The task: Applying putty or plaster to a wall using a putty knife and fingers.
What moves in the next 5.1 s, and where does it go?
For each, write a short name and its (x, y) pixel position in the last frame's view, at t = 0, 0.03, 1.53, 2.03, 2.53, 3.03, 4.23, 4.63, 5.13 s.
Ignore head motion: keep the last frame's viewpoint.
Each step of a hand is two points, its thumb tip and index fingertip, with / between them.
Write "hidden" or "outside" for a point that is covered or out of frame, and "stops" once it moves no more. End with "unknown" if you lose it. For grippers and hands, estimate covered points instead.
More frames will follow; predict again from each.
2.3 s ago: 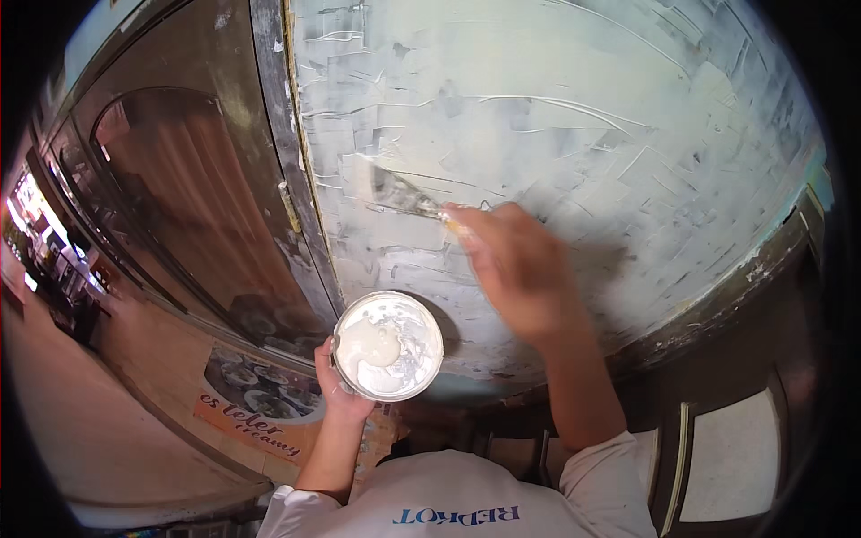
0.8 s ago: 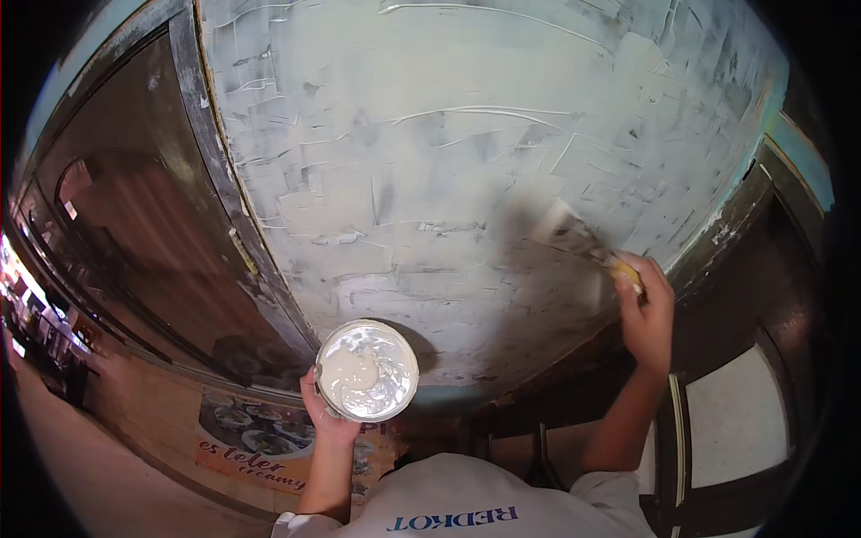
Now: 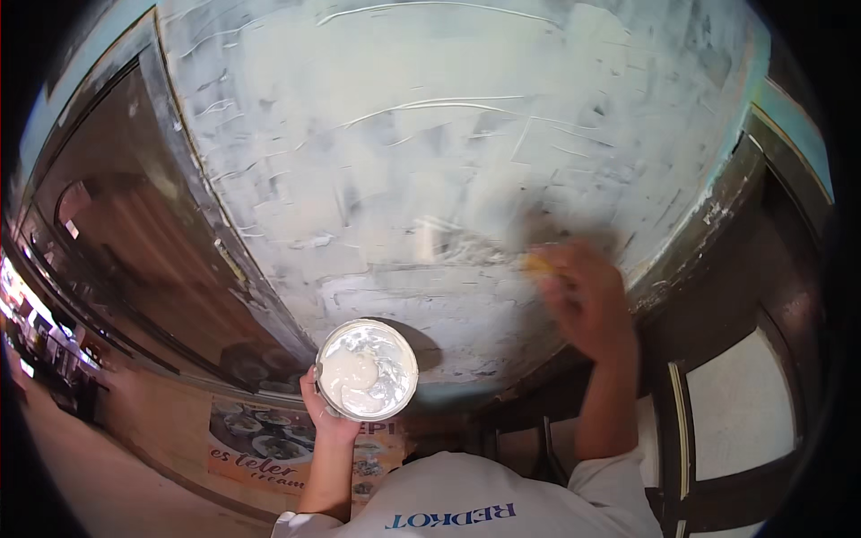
white round tub of putty: (367, 370) (368, 369) (369, 392) (351, 400) (348, 395) (348, 394) (351, 395) (361, 396) (370, 392)
putty knife with yellow handle: (487, 253) (463, 259) (461, 308) (466, 349) (449, 320) (460, 336) (407, 385) (396, 394) (409, 384)
left hand: (310, 369)/(339, 347) (311, 367)/(340, 345) (314, 394)/(338, 371) (294, 405)/(318, 379) (293, 397)/(316, 375) (292, 394)/(317, 371) (301, 400)/(323, 377) (310, 400)/(332, 377) (318, 395)/(341, 372)
right hand: (547, 276)/(549, 251) (522, 279)/(523, 254) (469, 339)/(471, 328) (468, 373)/(471, 362) (446, 351)/(449, 348) (457, 361)/(456, 357) (446, 390)/(431, 369) (426, 405)/(422, 388) (441, 392)/(439, 378)

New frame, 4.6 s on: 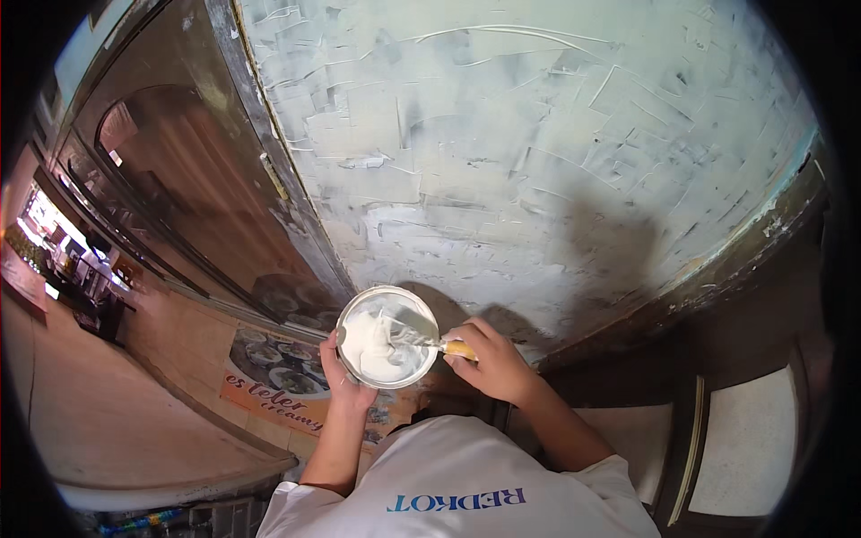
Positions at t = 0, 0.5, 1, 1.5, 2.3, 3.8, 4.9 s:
white round tub of putty: (387, 336) (398, 335) (406, 334) (400, 337) (376, 342) (379, 337) hidden
putty knife with yellow handle: (424, 340) (440, 333) (451, 336) (473, 272) (461, 276) (469, 302) (518, 289)
left hand: (334, 332)/(361, 312) (343, 328)/(373, 308) (350, 328)/(379, 309) (346, 331)/(374, 311) (325, 339)/(352, 319) (327, 327)/(355, 310) unknown
right hand: (452, 359)/(452, 339) (470, 349)/(472, 333) (478, 348)/(481, 334) (467, 302)/(470, 294) (454, 301)/(454, 297) (461, 325)/(461, 324) (510, 312)/(500, 311)

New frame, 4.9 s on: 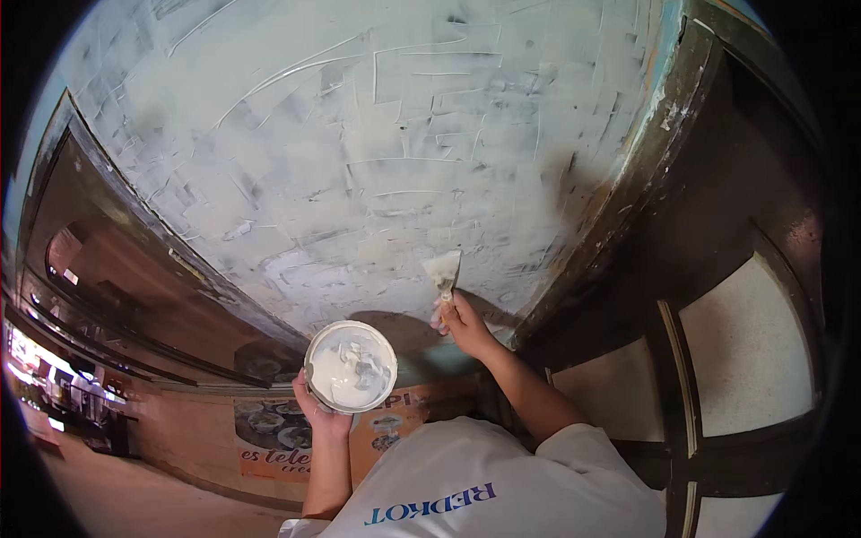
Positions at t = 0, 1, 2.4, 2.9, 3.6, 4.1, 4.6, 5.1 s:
white round tub of putty: hidden (311, 412) (307, 399) (306, 398) (304, 396) (308, 395) (312, 394) (317, 390)
putty knife with yellow handle: (444, 284) (342, 294) (344, 305) (347, 326) (330, 340) (333, 335) (331, 330) (342, 343)
right hand: (444, 308)/(436, 310) (339, 319)/(340, 319) (346, 330)/(353, 334) (362, 351)/(359, 340) (366, 337)/(353, 327) (361, 327)/(376, 338) (359, 329)/(363, 331) (375, 339)/(358, 329)

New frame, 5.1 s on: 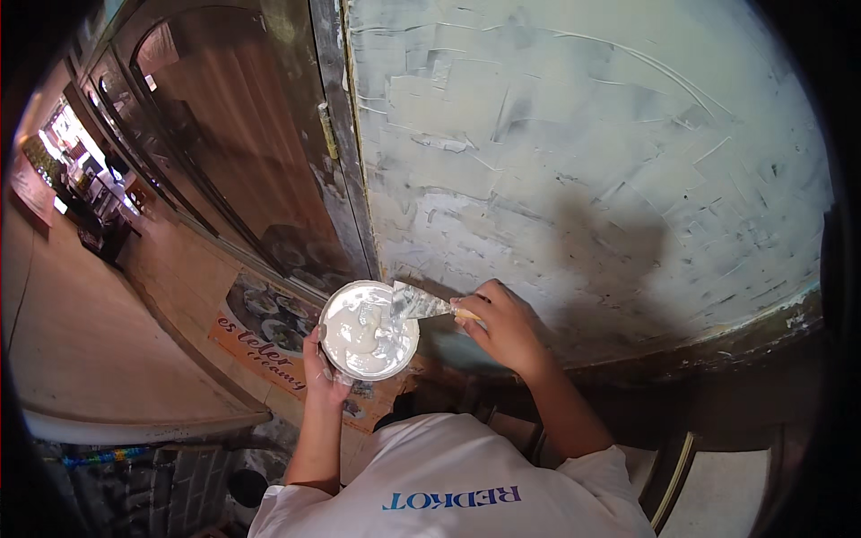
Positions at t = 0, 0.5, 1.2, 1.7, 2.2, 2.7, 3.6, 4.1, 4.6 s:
white round tub of putty: (370, 331) (361, 329) (362, 310) (368, 310) (381, 327) (386, 328) (386, 322) (385, 309) (379, 315)
putty knife with yellow handle: (435, 307) (442, 295) (415, 306) (410, 299) (415, 303) (418, 302) (429, 302) (430, 287) (452, 272)
left hand: (315, 327)/(342, 312) (311, 328)/(335, 311) (312, 323)/(320, 305) (320, 320)/(328, 303) (329, 319)/(341, 307) (339, 318)/(352, 306) (337, 315)/(350, 303) stops
right hand: (468, 322)/(460, 304) (471, 321)/(469, 302) (448, 336)/(443, 314) (440, 324)/(438, 308) (453, 320)/(443, 297) (462, 326)/(450, 306) (455, 323)/(454, 304) (448, 313)/(438, 309) (443, 298)/(453, 281)

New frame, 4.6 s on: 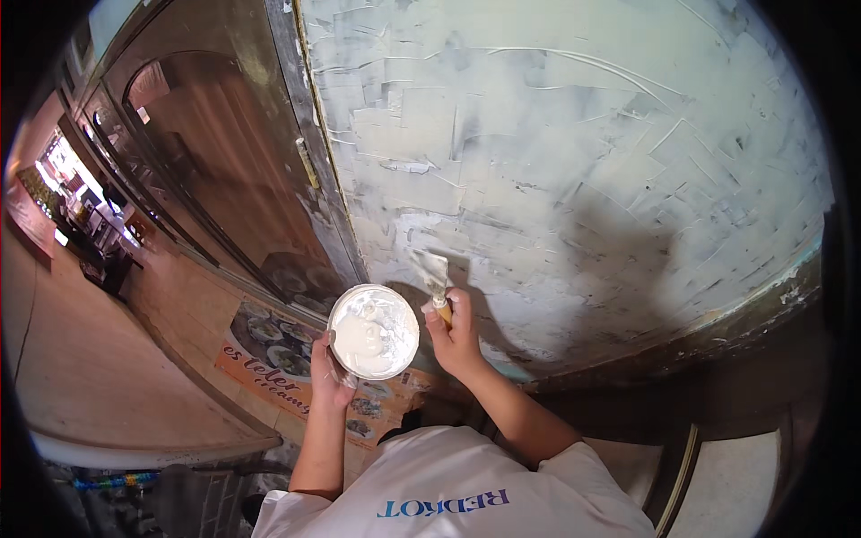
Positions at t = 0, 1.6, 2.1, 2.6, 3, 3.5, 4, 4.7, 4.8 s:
white round tub of putty: (373, 332) (354, 340) (343, 347) (349, 345) (349, 346) (346, 344) (342, 344) (355, 341) (366, 341)
putty knife with yellow handle: (437, 285) (416, 273) (423, 281) (429, 276) (429, 288) (422, 280) (426, 279) (444, 267) (460, 246)
left hand: (329, 331)/(349, 319) (309, 343)/(327, 331) (300, 351)/(318, 338) (306, 346)/(324, 334) (307, 346)/(325, 332) (304, 346)/(322, 333) (302, 347)/(319, 334) (314, 342)/(332, 331) (324, 339)/(341, 328)
right hand: (431, 311)/(439, 295) (406, 297)/(406, 291) (412, 302)/(409, 300) (416, 301)/(413, 298) (415, 310)/(413, 309) (411, 307)/(413, 305) (414, 305)/(414, 307) (426, 299)/(424, 295) (439, 274)/(433, 270)

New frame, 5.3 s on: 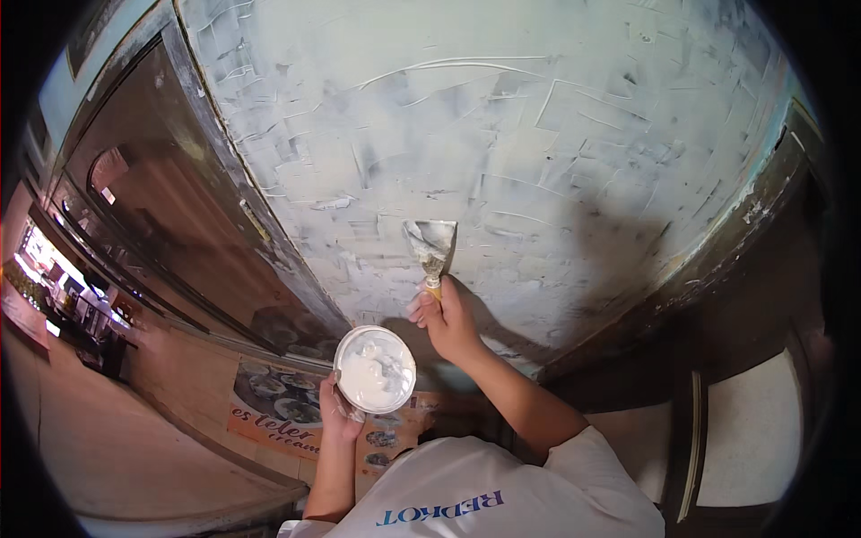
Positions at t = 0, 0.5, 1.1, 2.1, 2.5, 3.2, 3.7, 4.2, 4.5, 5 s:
white round tub of putty: (374, 370) (373, 381) (388, 396) (391, 388) (398, 389) (388, 385) (381, 384) (376, 382) (372, 382) (375, 366)
putty knife with yellow handle: (433, 261) (461, 287) (469, 328) (458, 299) (475, 300) (480, 298) (483, 312) (463, 316) (452, 323) (407, 344)
left hand: (334, 373)/(351, 360) (332, 394)/(347, 377) (348, 411)/(360, 393) (351, 398)/(364, 383) (360, 395)/(374, 381) (348, 392)/(364, 378) (342, 390)/(358, 377) (336, 389)/(352, 376) (331, 386)/(348, 373) (332, 374)/(348, 358)
right hand: (424, 295)/(420, 290) (448, 313)/(441, 313) (461, 353)/(456, 354) (450, 325)/(445, 326) (468, 320)/(462, 319) (470, 323)/(463, 322) (474, 334)/(467, 333) (456, 340)/(451, 339) (450, 343)/(447, 343) (435, 351)/(431, 340)

